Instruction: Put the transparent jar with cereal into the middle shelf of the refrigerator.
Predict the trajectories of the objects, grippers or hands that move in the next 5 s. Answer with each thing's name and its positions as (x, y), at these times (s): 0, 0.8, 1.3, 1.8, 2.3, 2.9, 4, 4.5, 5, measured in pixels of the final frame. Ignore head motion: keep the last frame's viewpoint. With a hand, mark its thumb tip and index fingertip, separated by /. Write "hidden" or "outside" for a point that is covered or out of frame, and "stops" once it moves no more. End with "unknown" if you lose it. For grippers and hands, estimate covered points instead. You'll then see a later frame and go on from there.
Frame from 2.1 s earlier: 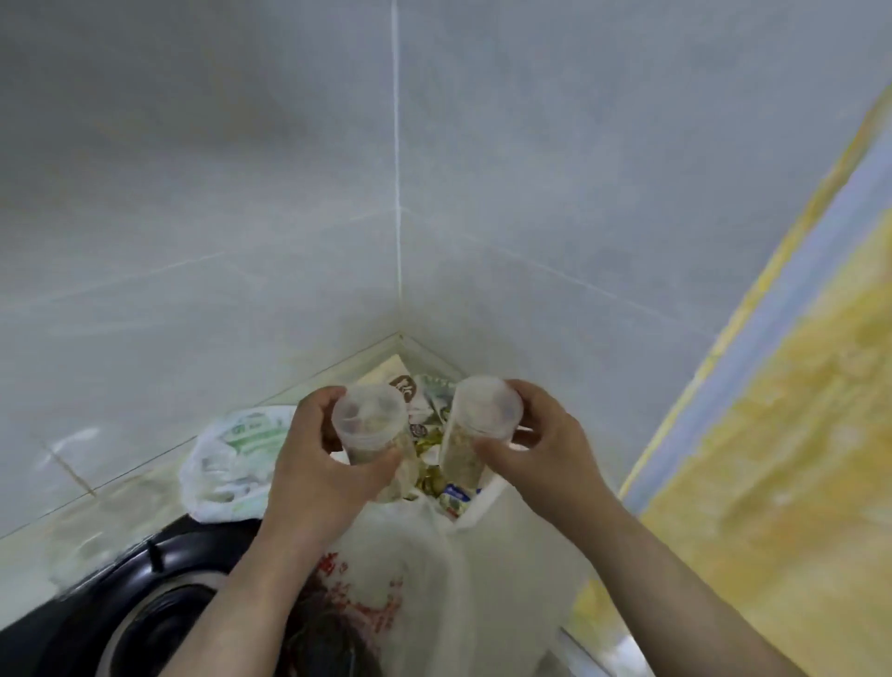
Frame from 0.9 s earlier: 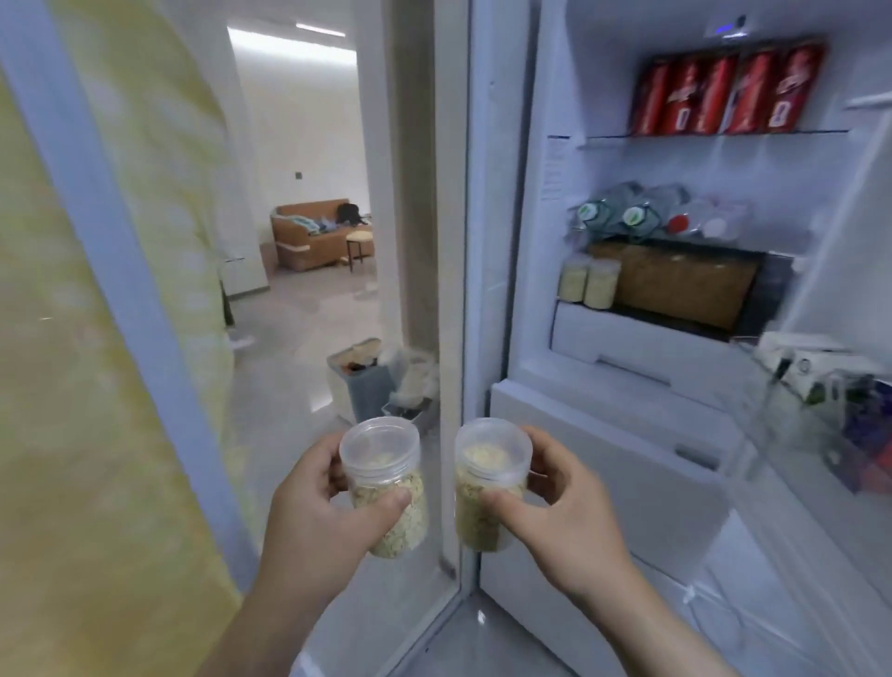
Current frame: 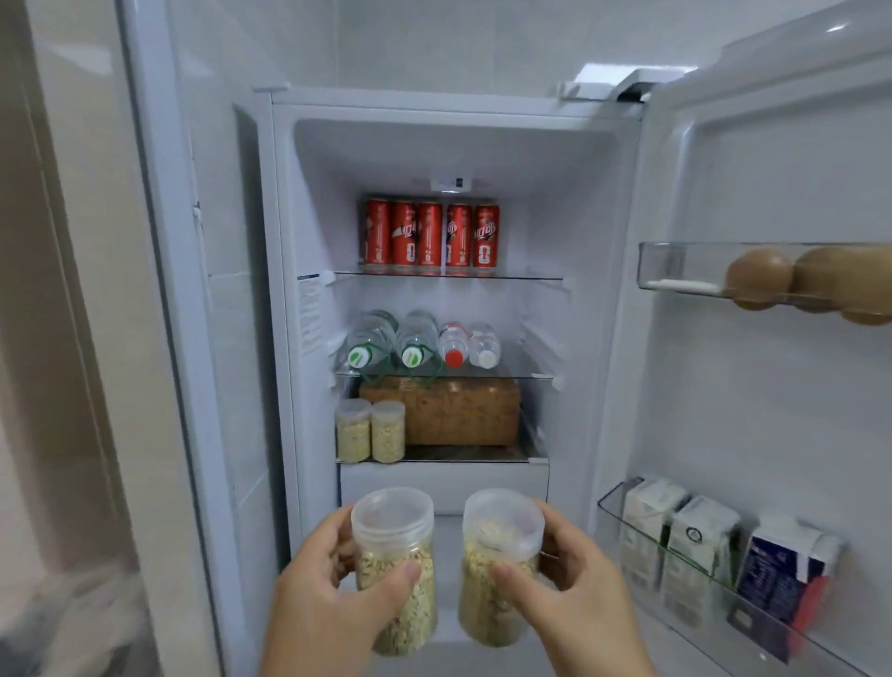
clear lidded jar of cereal: (396, 569) (457, 393) (464, 326) (461, 325) (462, 323) (462, 314) (459, 317) (479, 314) (506, 324)
clear lidded jar of cereal: (499, 565) (500, 373) (506, 326) (507, 333) (508, 332) (502, 325) (495, 315) hidden hidden
left hand: (417, 580)/(388, 520) (471, 383)/(459, 360) (471, 312)/(461, 299) (471, 310)/(457, 299) (471, 307)/(461, 298) (473, 298)/(458, 293) (469, 302)/(461, 295) (488, 294)/(480, 289) (512, 311)/(507, 302)
right hand: (480, 587)/(503, 510) (496, 385)/(506, 361) (514, 322)/(522, 321) (510, 328)/(523, 330) (523, 349)/(525, 313) (505, 324)/(517, 311) (492, 328)/(512, 299) (508, 304)/(503, 295) (493, 335)/(521, 282)

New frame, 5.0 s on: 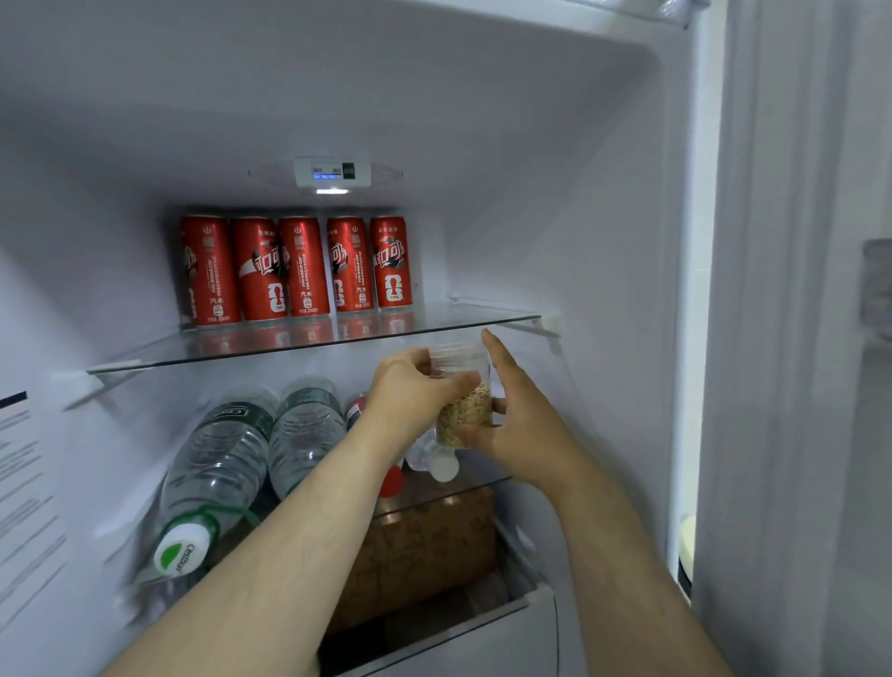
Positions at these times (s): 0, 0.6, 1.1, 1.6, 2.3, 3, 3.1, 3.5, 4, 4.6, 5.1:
clear lidded jar of cereal: (463, 398) (476, 401) (470, 413) (453, 399) (439, 389) (448, 397) stops
clear lidded jar of cereal: hidden hidden hidden hidden hidden hidden hidden hidden outside outside (426, 675)
clear lidded jar of cereal: hidden (288, 624) (288, 624) (288, 624) (288, 624) (288, 624) (288, 624) (288, 624) (283, 639) (355, 628) (487, 576)
left hand: (475, 377)/(459, 363) (465, 361)/(468, 356) (462, 384)/(463, 362) (449, 379)/(444, 365) (439, 372)/(434, 360) (440, 363)/(433, 342) (438, 375)/(431, 351) (242, 605)/(279, 599) outside/(174, 609) (263, 660)/(220, 622) (438, 637)/(396, 561)
right hand: (450, 426)/(481, 328) (462, 419)/(488, 349) (480, 412)/(486, 365) (462, 404)/(469, 358) (445, 390)/(458, 351) (490, 374)/(486, 348) (484, 394)/(477, 368) (377, 642)/(362, 642) (269, 668)/(285, 571) (341, 652)/(346, 576) (489, 601)/(500, 502)

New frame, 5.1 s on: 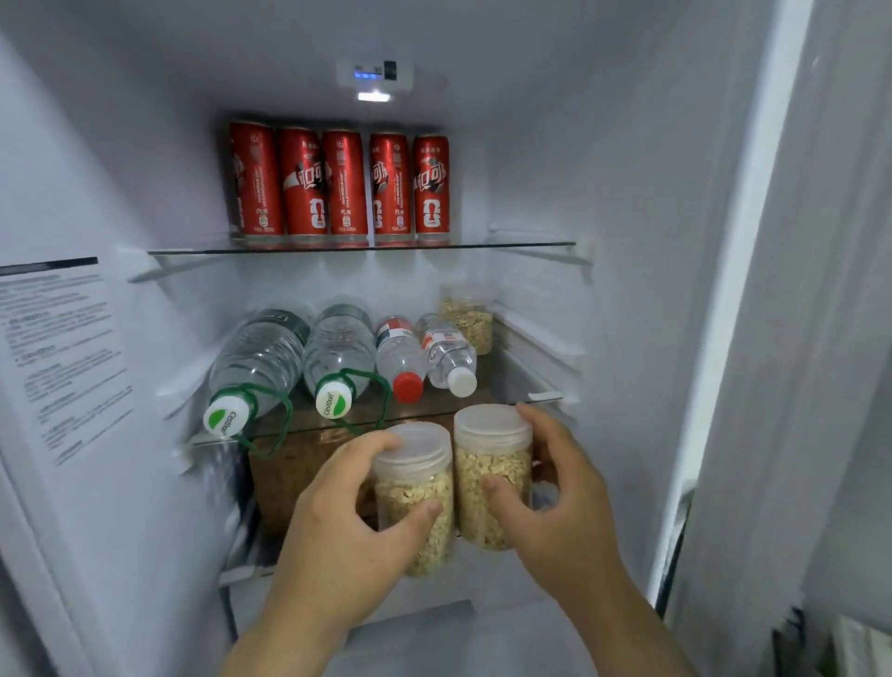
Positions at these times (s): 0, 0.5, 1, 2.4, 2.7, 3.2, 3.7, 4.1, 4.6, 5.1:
clear lidded jar of cereal: (415, 498) (447, 342) (430, 314) (481, 316) (517, 348) (515, 355) (507, 350) (511, 344) stops
clear lidded jar of cereal: (492, 475) (524, 358) (505, 349) hidden hidden hidden hidden hidden (498, 327) (498, 327)
left hand: (440, 510)/(408, 442) (467, 334)/(435, 282) (448, 302)/(420, 257) (491, 296)/(470, 258) (542, 321)/(520, 287) (522, 330)/(515, 302) (510, 324)/(505, 298) (497, 317)/(487, 269) (431, 485)/(423, 445) outside/(388, 631)
right hand: (488, 486)/(511, 408) (511, 344)/(547, 285) (498, 340)/(520, 297) (535, 298)/(531, 263) (511, 376)/(540, 325) (514, 383)/(536, 339) (519, 365)/(528, 329) (526, 368)/(537, 335) (481, 478)/(490, 428) outside/(566, 627)

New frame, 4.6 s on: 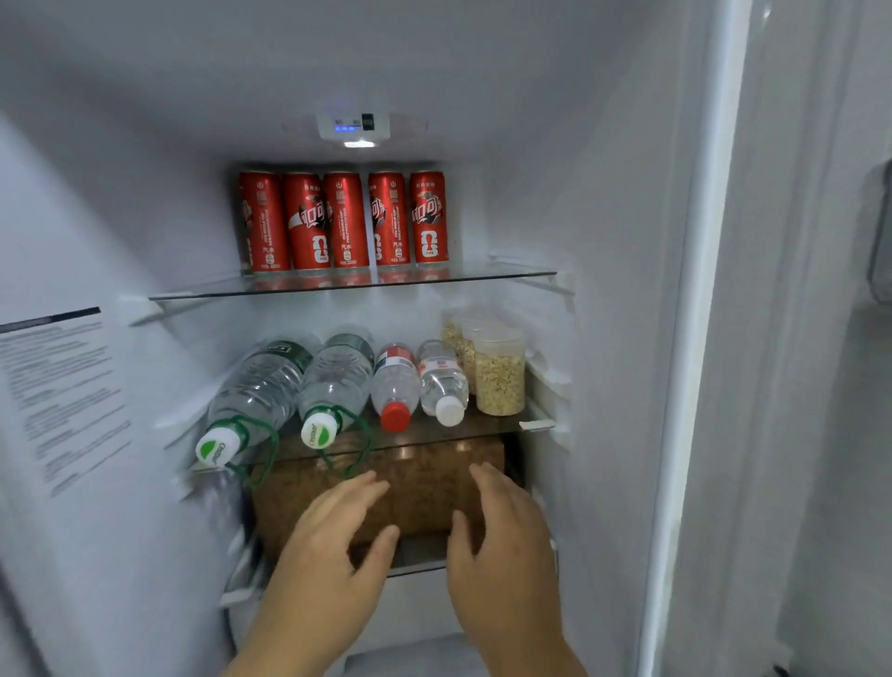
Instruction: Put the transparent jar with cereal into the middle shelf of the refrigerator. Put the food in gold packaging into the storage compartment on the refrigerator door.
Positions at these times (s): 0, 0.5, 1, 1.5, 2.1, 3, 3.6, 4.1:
left hand: (398, 527)/(396, 484) outside outside unknown
right hand: (456, 518)/(468, 466) outside outside unknown

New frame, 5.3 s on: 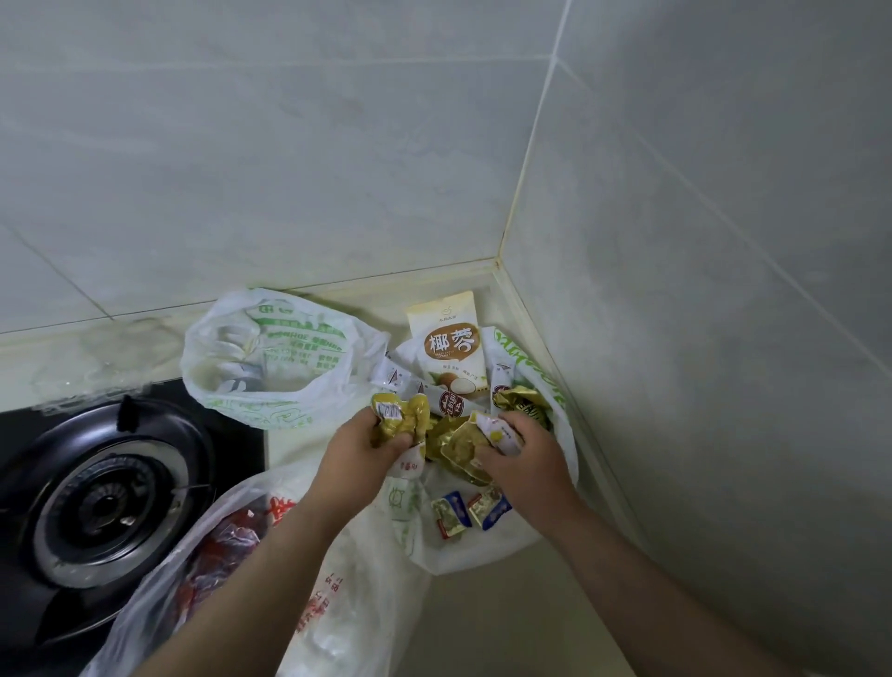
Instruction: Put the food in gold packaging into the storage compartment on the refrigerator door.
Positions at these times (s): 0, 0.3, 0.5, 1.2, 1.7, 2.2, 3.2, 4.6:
gold and white snack packet: (401, 426) (407, 442) (412, 470) (388, 606) outside hidden hidden hidden
gold and white snack packet: (477, 444) (493, 441) (498, 452) (550, 622) outside hidden hidden hidden
left hand: (405, 435)/(407, 428) (400, 442)/(406, 449) (413, 468)/(397, 481) (396, 613)/(401, 603) outside unknown
right hand: (480, 448)/(481, 431) (492, 437)/(500, 397) (502, 439)/(493, 428) (552, 638)/(547, 624) outside unknown

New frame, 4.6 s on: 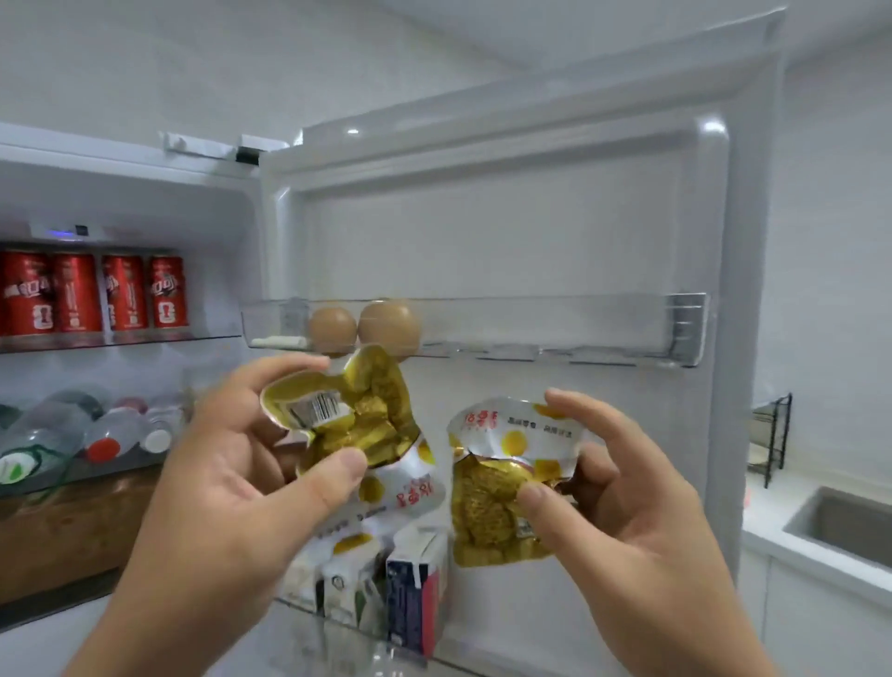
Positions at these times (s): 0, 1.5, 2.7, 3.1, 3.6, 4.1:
gold and white snack packet: (355, 447) (572, 247) (594, 313) hidden hidden hidden
gold and white snack packet: (507, 482) (612, 255) (633, 302) (621, 294) (621, 294) hidden
left hand: (390, 478)/(345, 369) (577, 271)/(596, 243) (622, 297)/(626, 287) (594, 244)/(597, 211) (606, 491)/(633, 415) outside
right hand: (513, 497)/(530, 411) (623, 265)/(634, 202) (628, 281)/(616, 252) (655, 239)/(640, 222) (796, 460)/(774, 382) unknown

